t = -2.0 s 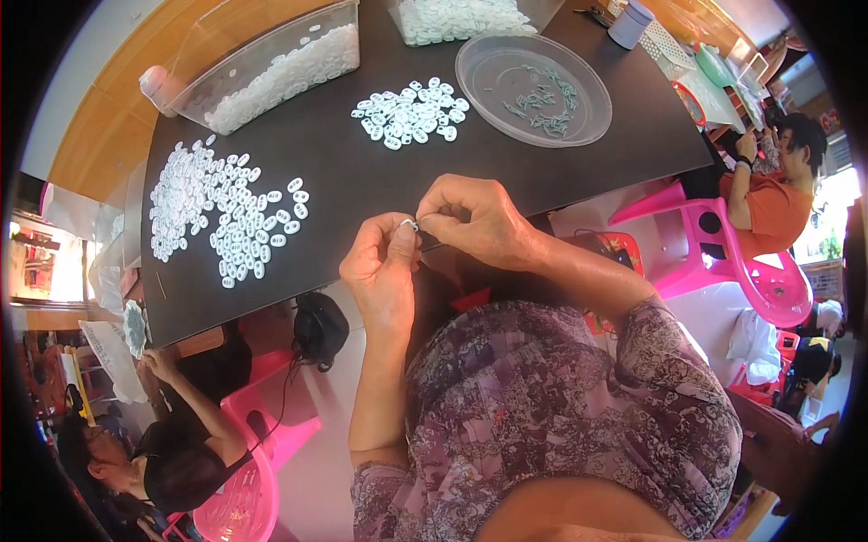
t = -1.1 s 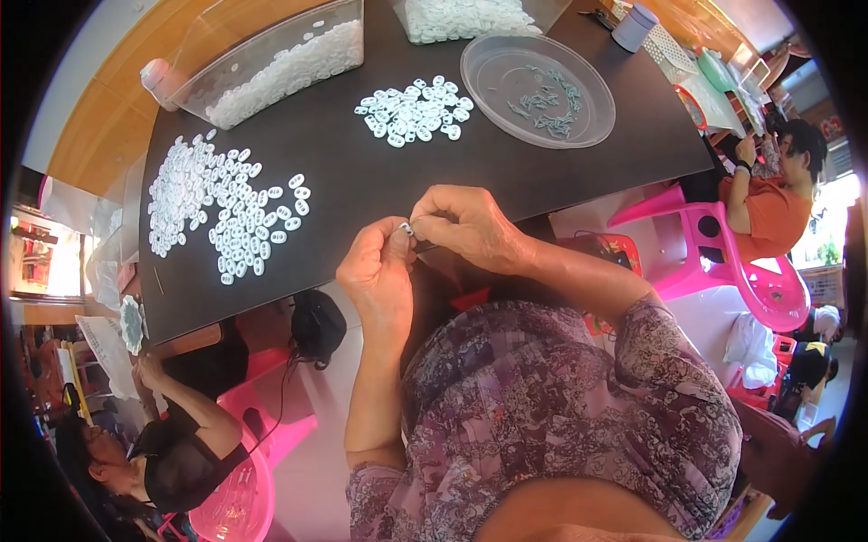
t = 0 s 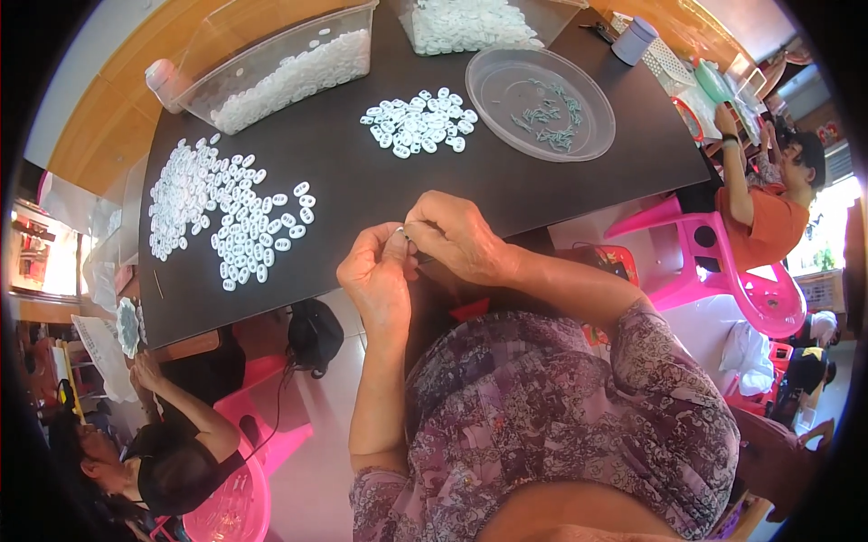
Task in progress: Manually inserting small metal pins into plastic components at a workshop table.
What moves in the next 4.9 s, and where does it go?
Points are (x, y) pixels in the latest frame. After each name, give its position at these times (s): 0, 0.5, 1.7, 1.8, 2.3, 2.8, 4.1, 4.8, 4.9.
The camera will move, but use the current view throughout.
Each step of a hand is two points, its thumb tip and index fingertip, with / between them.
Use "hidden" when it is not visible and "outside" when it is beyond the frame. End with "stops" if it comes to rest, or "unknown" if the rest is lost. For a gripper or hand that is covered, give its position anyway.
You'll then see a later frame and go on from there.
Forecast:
white oval plastic piece: (401, 230) (390, 221) (384, 221) (389, 219) (397, 223) (394, 226) (410, 221) stops
small metal pin: (402, 225) (395, 214) (390, 212) (393, 211) (400, 216) (396, 220) hidden hidden hidden
white oval plastic piece: hidden hidden (403, 194) (404, 196) (402, 203) (397, 211) (411, 217) stops
left hand: (402, 230)/(407, 228) (385, 218)/(389, 216) (383, 219)/(384, 213) (385, 219)/(386, 210) (395, 224)/(392, 214) (394, 225)/(388, 213) (402, 222)/(399, 208) stops
right hand: (416, 228)/(425, 228) (414, 156)/(413, 154) (412, 194)/(405, 185) (414, 196)/(405, 187) (410, 202)/(403, 193) (407, 210)/(401, 203) (425, 227)/(412, 205) (423, 234)/(414, 212) (422, 235)/(413, 212)

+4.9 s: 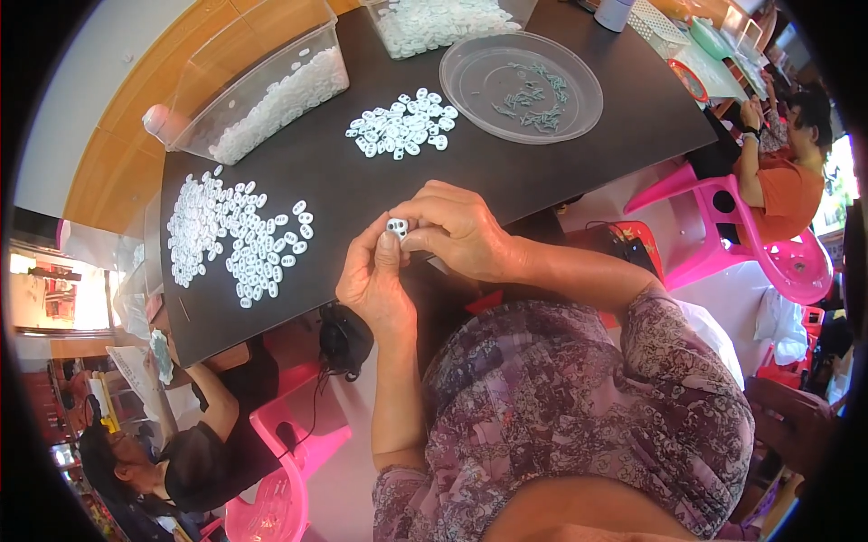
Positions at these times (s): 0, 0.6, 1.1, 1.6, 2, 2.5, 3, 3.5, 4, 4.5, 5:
white oval plastic piece: (397, 230) (399, 239) (397, 240) (390, 239) (390, 239) (385, 238) (384, 238) (386, 246) (422, 150) outside hidden
white oval plastic piece: (396, 225) (396, 232) (392, 232) (389, 237) (388, 237) (383, 236) (384, 235) (386, 245) (422, 149) outside hidden
left hand: (391, 233)/(387, 218) (391, 239)/(384, 222) (390, 237)/(383, 224) (383, 243)/(377, 230) (379, 242)/(381, 234) (369, 241)/(374, 234) (370, 246)/(375, 234) (370, 254)/(380, 246) (363, 201)/(361, 191) (358, 164)/(366, 151) (359, 164)/(365, 147)
right hand: (410, 238)/(397, 217) (409, 234)/(396, 221) (405, 232)/(393, 227) (407, 249)/(385, 228) (404, 248)/(387, 226) (397, 247)/(385, 223) (394, 246)/(387, 228) (393, 250)/(388, 236) (433, 151)/(433, 137) outside outside

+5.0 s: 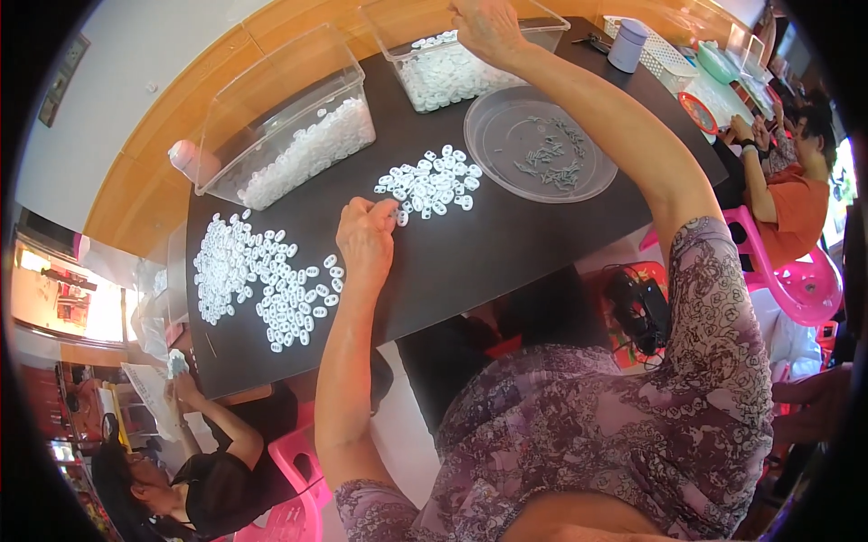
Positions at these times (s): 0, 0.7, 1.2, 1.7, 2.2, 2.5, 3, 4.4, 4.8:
white oval plastic piece: (401, 217) (394, 215) (411, 237) (433, 262) (429, 273) (438, 292) (448, 303) (448, 315) (443, 314)
small metal pin: hidden hidden hidden hidden hidden (457, 267) (452, 295) (450, 310) (445, 311)
left hand: (388, 218)/(394, 203) (391, 222)/(387, 224) (385, 227)/(388, 214) (424, 264)/(426, 256) (421, 274)/(425, 268) (429, 290)/(435, 283) (450, 305)/(442, 288) (447, 317)/(438, 291) (442, 319)/(426, 291)
right hand: (461, 19)/(460, 12) (515, 142)/(512, 133) (530, 143)/(524, 140) (501, 147)/(506, 145) (515, 162)/(517, 159) (469, 263)/(464, 259) (461, 297)/(457, 286) (459, 309)/(453, 299) (454, 310)/(448, 302)

